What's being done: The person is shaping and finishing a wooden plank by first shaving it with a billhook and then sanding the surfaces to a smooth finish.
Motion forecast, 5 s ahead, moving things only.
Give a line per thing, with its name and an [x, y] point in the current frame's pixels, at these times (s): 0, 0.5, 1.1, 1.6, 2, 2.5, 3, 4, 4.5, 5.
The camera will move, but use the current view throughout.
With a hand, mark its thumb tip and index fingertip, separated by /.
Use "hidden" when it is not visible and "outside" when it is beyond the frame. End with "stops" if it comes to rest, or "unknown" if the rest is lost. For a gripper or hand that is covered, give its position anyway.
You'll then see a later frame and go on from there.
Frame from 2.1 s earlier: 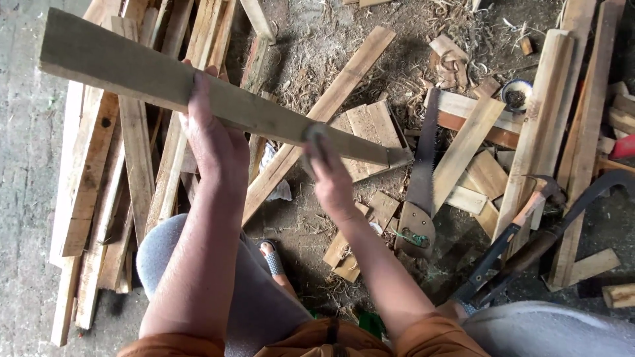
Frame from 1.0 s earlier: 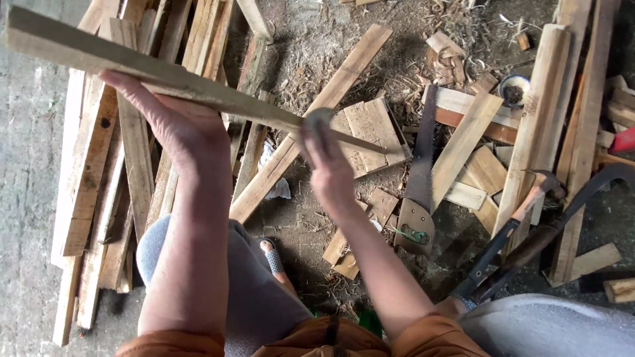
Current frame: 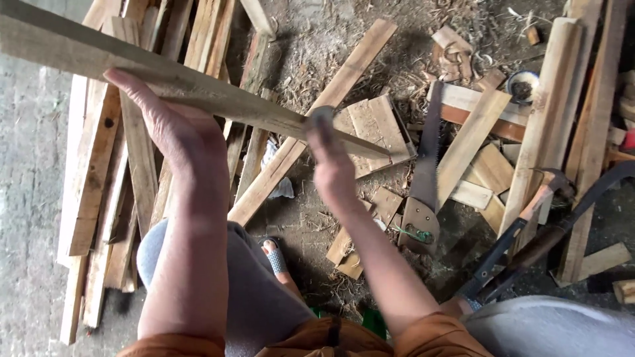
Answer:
piece of sandpaper: [319, 121] [330, 113] [313, 121] [322, 127] [349, 134] [392, 147] [398, 142] [379, 153] [389, 160] [390, 128]
left hand: [121, 93]/[127, 73] [131, 92]/[130, 71] [136, 89]/[141, 64] [132, 90]/[139, 68] [137, 94]/[128, 65] [126, 88]/[130, 68] [133, 94]/[138, 68] [132, 94]/[138, 70] [131, 96]/[138, 73] [139, 85]/[153, 53]
right hand: [332, 139]/[319, 119] [331, 135]/[330, 113] [322, 128]/[319, 109] [332, 136]/[326, 118] [352, 144]/[348, 124] [401, 151]/[400, 141] [406, 140]/[409, 140] [372, 150]/[373, 143] [383, 160]/[382, 157] [389, 145]/[387, 148]

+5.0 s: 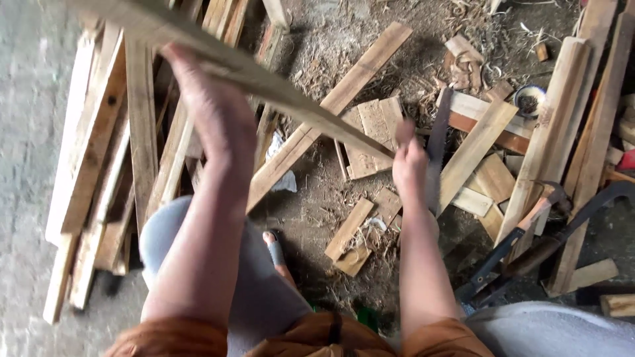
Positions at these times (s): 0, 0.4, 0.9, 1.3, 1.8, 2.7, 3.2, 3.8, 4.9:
long wooden plank: [243, 71] [327, 67] [528, 132] [531, 151] [530, 155] [355, 127] [243, 108] [243, 108] [246, 97]
piece of sandpaper: [405, 134] [394, 131] [473, 173] [521, 182] [539, 189] [394, 169] [405, 148] [382, 154] [387, 148]
left hand: [182, 60]/[193, 29] [289, 52]/[308, 20] [362, 116]/[348, 63] [333, 131]/[326, 89] [332, 114]/[328, 107] [262, 93]/[283, 58] [181, 81]/[190, 45] [203, 88]/[205, 61] [201, 71]/[203, 49]
right hand: [402, 151]/[399, 153] [369, 152]/[376, 147] [474, 148]/[522, 134] [565, 156]/[571, 155] [598, 164]/[584, 161] [417, 155]/[408, 154] [402, 161]/[403, 171] [374, 166]/[369, 153] [382, 167]/[380, 165]

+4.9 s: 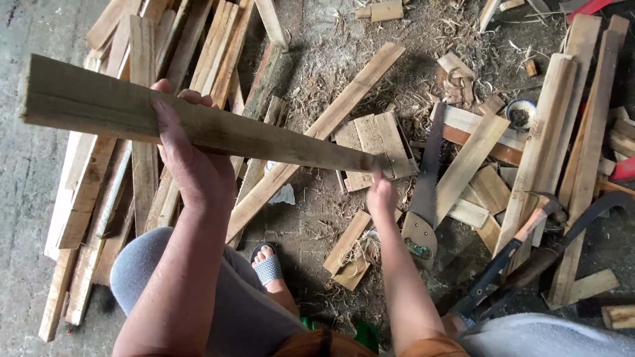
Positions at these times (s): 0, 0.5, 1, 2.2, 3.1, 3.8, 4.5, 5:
long wooden plank: [213, 130] [211, 124] [223, 114] [215, 116] [213, 114] [217, 110] [209, 117] [212, 114]
piece of sandpaper: [377, 164] [381, 165] [317, 140] [372, 167] [329, 149] [392, 157] [383, 156] [390, 177]
left hand: [160, 109]/[167, 84] [158, 101]/[161, 73] [199, 98]/[196, 55] [175, 91]/[162, 60] [177, 90]/[162, 59] [152, 111]/[166, 47] [125, 101]/[142, 62] [152, 83]/[152, 69]
right hand: [372, 183]/[370, 180] [380, 187]/[378, 185] [329, 149]/[319, 140] [366, 176]/[366, 182] [331, 169]/[329, 166] [392, 168]/[393, 164] [375, 157]/[385, 140] [382, 181]/[381, 167]

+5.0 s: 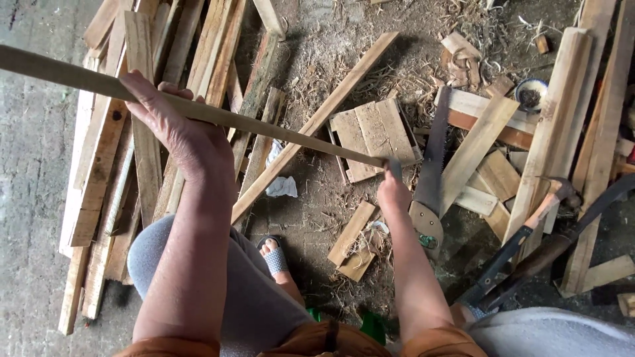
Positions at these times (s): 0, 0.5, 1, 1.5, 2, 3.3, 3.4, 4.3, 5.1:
long wooden plank: [198, 111] [201, 111] [194, 111] [207, 99] [210, 102] [210, 105] [213, 105] [212, 101] [209, 108]
piece of sandpaper: [393, 168] [391, 168] [391, 168] [375, 149] [338, 151] [353, 121] [346, 126] [408, 156] [375, 146]
left hand: [130, 82]/[136, 67] [133, 82]/[143, 72] [129, 81]/[139, 70] [164, 91]/[147, 44] [160, 90]/[157, 40] [174, 100]/[204, 73] [170, 104]/[211, 83] [164, 94]/[199, 66] [178, 106]/[202, 70]
right hand: [384, 172]/[383, 157] [382, 172]/[387, 157] [387, 174]/[388, 176] [376, 162]/[377, 160] [344, 166]/[342, 156] [362, 146]/[359, 134] [343, 147]/[336, 130] [405, 176]/[409, 160] [369, 171]/[368, 156]

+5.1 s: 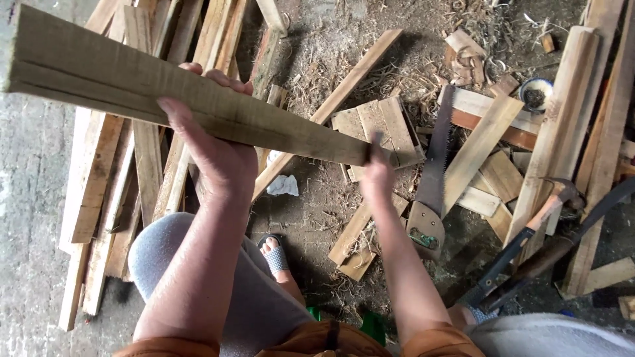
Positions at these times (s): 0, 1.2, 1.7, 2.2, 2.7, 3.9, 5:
long wooden plank: [208, 107] [210, 106] [212, 103] [210, 104] [207, 102] [204, 100] [191, 96]
piece of sandpaper: [376, 146] [337, 134] [320, 141] [367, 155] [362, 152] [338, 137] [370, 157]
left hand: [176, 105]/[200, 68] [191, 93]/[201, 62] [193, 94]/[202, 65] [189, 90]/[196, 61] [189, 86]/[197, 61] [197, 97]/[217, 56] [135, 115]/[185, 61]
right hand: [370, 171]/[370, 156] [343, 155]/[339, 161] [316, 161]/[308, 145] [367, 164]/[360, 154] [364, 163]/[357, 146] [339, 155]/[330, 140] [369, 171]/[371, 172]

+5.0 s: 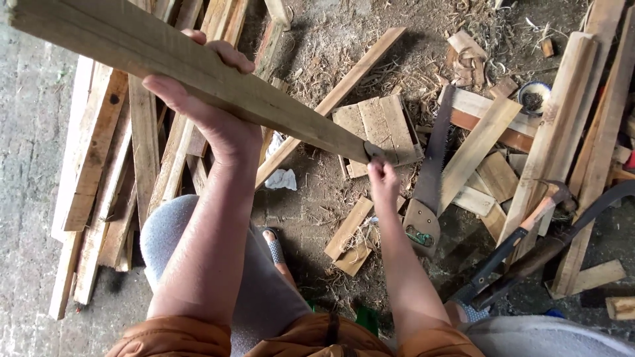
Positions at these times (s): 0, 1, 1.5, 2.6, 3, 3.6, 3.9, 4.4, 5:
long wooden plank: [208, 76] [205, 84] [205, 81] [206, 87] [206, 85] [221, 79] [222, 78] [216, 81] [213, 75]
piece of sandpaper: [374, 152] [344, 136] [344, 136] [379, 158] [352, 147] [376, 149] [368, 141] [375, 152] [399, 157]
left hand: [154, 93]/[203, 41] [149, 101]/[201, 49] [148, 100]/[205, 50] [158, 71]/[169, 25] [152, 75]/[179, 23] [187, 79]/[212, 32] [189, 77]/[208, 34] [180, 75]/[199, 35] [151, 74]/[183, 15]
right hand: [372, 166]/[374, 166] [349, 154]/[344, 134] [350, 156]/[348, 138] [377, 171]/[374, 164] [357, 166]/[349, 154] [376, 161]/[378, 155] [362, 149]/[359, 143] [374, 168]/[373, 147] [399, 166]/[403, 170]

